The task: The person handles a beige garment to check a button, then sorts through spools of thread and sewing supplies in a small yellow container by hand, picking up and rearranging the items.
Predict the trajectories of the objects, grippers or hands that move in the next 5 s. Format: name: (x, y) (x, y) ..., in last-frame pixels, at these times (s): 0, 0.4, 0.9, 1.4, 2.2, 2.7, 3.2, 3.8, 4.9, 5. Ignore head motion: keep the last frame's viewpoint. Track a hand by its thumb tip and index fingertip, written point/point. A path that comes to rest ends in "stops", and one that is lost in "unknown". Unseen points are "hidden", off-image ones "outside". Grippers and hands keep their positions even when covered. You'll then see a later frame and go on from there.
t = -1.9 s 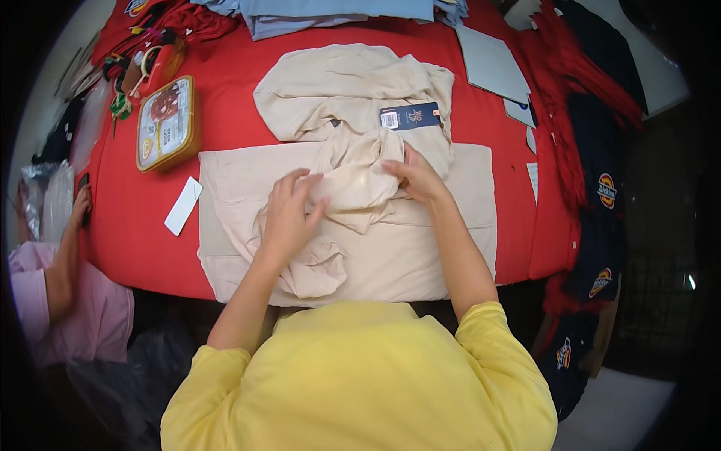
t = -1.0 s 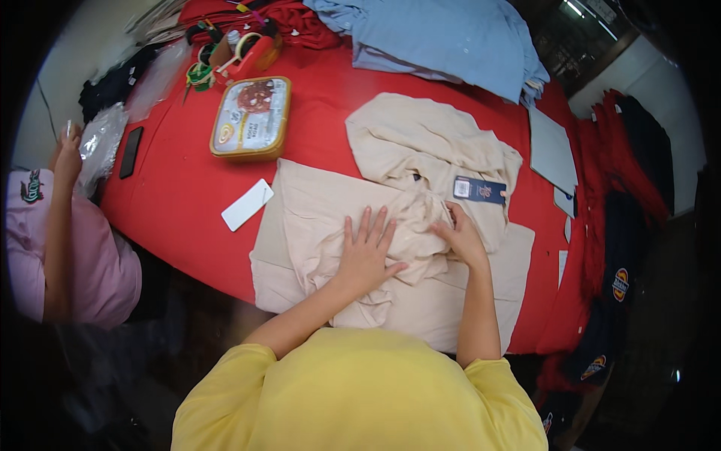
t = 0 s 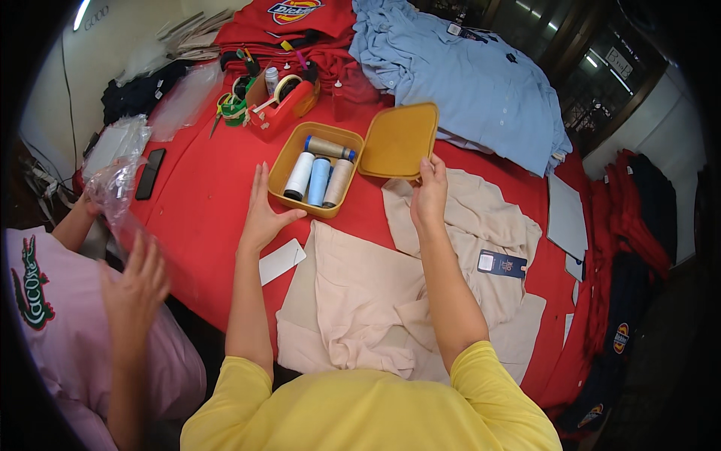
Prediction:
yellow plastic container: (317, 169) (313, 171) (303, 176) stops
yellow container lid with printed label: (399, 141) (390, 164) (378, 167) stops
beige thread spool with black ends: (337, 183) (337, 183) (337, 183) (321, 193) (318, 173) (305, 168) (313, 198) stops
needle with beige thread: hidden hidden hidden hidden hidden (357, 176) (455, 328) (454, 347) (462, 340) (458, 335)
left hand: (297, 205)/(265, 163) (318, 180)/(318, 173) (293, 169)/(292, 165) (333, 175)/(323, 167) (293, 166)/(289, 153) (288, 167)/(275, 154) (340, 238)/(339, 223) (442, 332)/(449, 332) (455, 339)/(454, 340) (456, 340)/(456, 341)
right hand: (425, 158)/(423, 149) (394, 196)/(403, 186) (375, 209)/(368, 204) (333, 241)/(330, 211) (349, 183)/(349, 175) (356, 178)/(358, 183) (449, 336)/(454, 332) (468, 356)/(469, 351) (475, 342)/(471, 336) (463, 339)/(460, 334)

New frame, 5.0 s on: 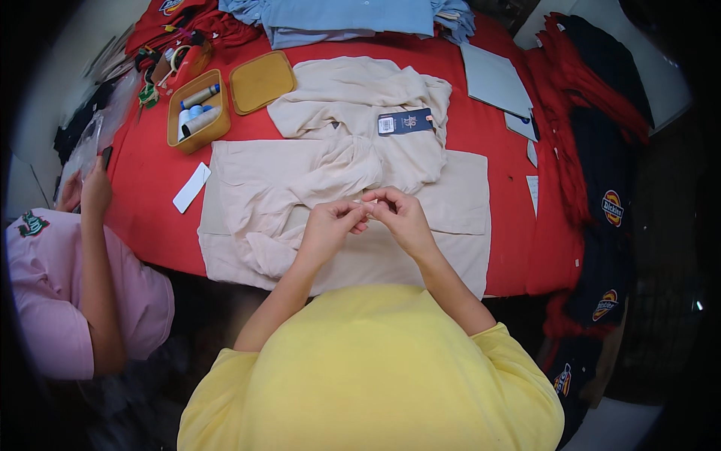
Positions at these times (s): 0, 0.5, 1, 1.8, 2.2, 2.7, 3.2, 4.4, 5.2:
needle with beige thread: (364, 203) (360, 204) (362, 202) (363, 203) (365, 205) (364, 202) (361, 199) (362, 204) (376, 189)
left hand: (362, 209)/(367, 212) (360, 211)/(361, 207) (358, 207)/(360, 205) (356, 206)/(359, 205) (367, 213)/(364, 206) (353, 204)/(359, 204) (350, 200)/(352, 202) (359, 207)/(364, 208) (322, 193)/(326, 194)
right hand: (370, 205)/(366, 202) (366, 200)/(363, 203) (368, 200)/(364, 199) (371, 198)/(370, 201) (370, 198)/(369, 201) (370, 196)/(368, 199) (370, 195)/(368, 196) (366, 198)/(364, 200) (433, 181)/(428, 172)

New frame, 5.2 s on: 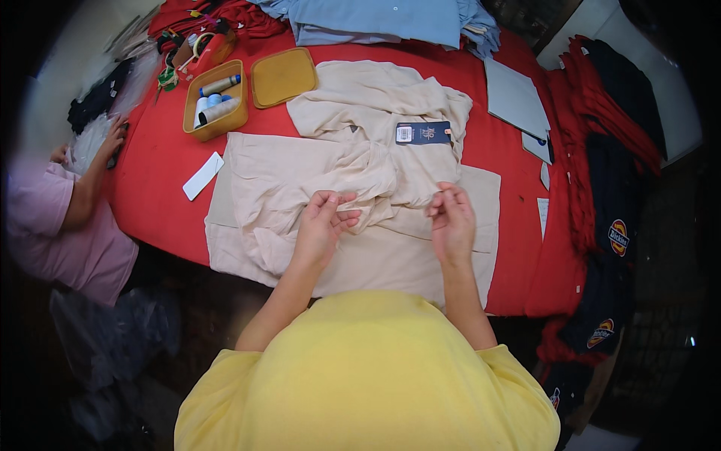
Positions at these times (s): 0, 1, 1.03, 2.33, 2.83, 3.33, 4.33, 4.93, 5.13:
needle with beige thread: (389, 196) (373, 209) (371, 211) (336, 215) (331, 220) (342, 215) (344, 212) (375, 205) (374, 202)
left hand: (334, 195)/(338, 196) (275, 190)/(278, 191) (273, 191)/(277, 191) (327, 217)/(325, 183) (324, 213)/(323, 210) (336, 217)/(341, 212) (338, 233)/(338, 229) (287, 256)/(291, 254) (275, 250)/(279, 247)
right hand: (446, 194)/(442, 184) (485, 229)/(479, 229) (485, 230)/(480, 229) (343, 220)/(335, 210) (347, 224)/(343, 220) (349, 218)/(345, 216) (358, 204)/(355, 201) (511, 155)/(500, 153) (517, 159)/(508, 157)

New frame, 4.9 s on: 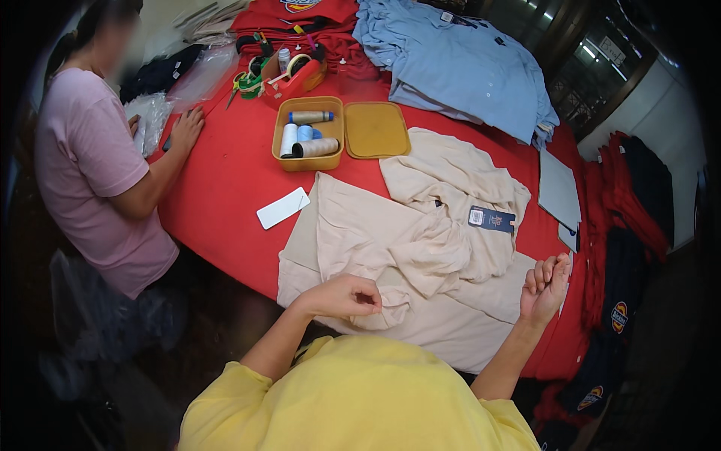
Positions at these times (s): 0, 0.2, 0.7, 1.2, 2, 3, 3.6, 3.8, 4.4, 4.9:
beige garment: (415, 229) (415, 229) (415, 229) (415, 229) (429, 232) (440, 237) (437, 239) stops
needle with beige thread: (467, 284) (465, 281) (458, 280) (546, 298) hidden hidden hidden hidden hidden hidden
left hand: (375, 311)/(377, 310) (365, 304)/(367, 302) (350, 287)/(351, 285) (390, 293)/(390, 288) (446, 196)/(449, 186) (471, 198)/(472, 194) (467, 201)/(469, 193) stops
right hand: (566, 260)/(559, 258) (567, 262)/(561, 259) (554, 263)/(550, 261) (593, 288)/(591, 282) (473, 218)/(474, 212) (483, 214)/(477, 212) (492, 219)/(491, 219) (492, 216)/(490, 217) stops

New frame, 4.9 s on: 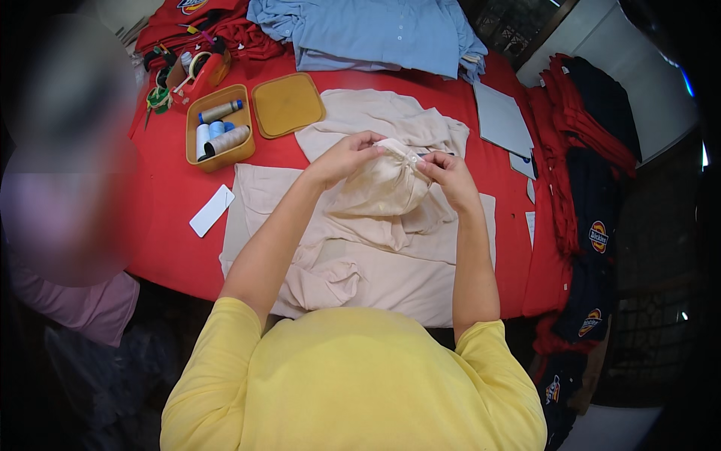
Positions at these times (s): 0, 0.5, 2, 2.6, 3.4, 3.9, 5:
beige garment: (370, 198) (369, 196) (368, 197) (369, 191) (374, 198) (361, 192) (350, 197)
left hand: (386, 150)/(390, 144) (386, 152)/(387, 153) (383, 174)/(386, 171) (367, 203)/(370, 196) (380, 181)/(386, 179) (369, 166)/(378, 161) (358, 223)/(364, 215)
right hand: (418, 163)/(418, 165) (418, 163)/(418, 168) (400, 191)/(405, 188) (388, 218)/(392, 207) (408, 183)/(396, 173) (384, 178)/(373, 174) (386, 224)/(385, 217)

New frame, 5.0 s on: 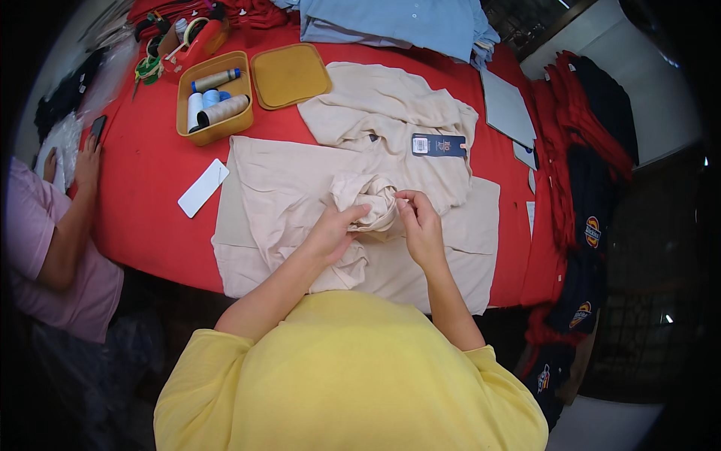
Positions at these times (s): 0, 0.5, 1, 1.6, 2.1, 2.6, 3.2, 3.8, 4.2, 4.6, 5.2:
left hand: (366, 204)/(372, 195) (371, 207)/(375, 201) (368, 197)/(369, 184) (356, 193)/(364, 189) (350, 191)/(372, 192) (372, 198)/(380, 197) stops
right hand: (397, 206)/(394, 198) (390, 206)/(389, 206) (385, 202)/(388, 193) (372, 195)/(379, 197) (367, 211)/(377, 216) (387, 231)/(396, 228) (393, 203)/(391, 210) (394, 210)/(392, 205) (388, 213)/(389, 212) (385, 212)/(385, 211) (383, 212)/(382, 209)

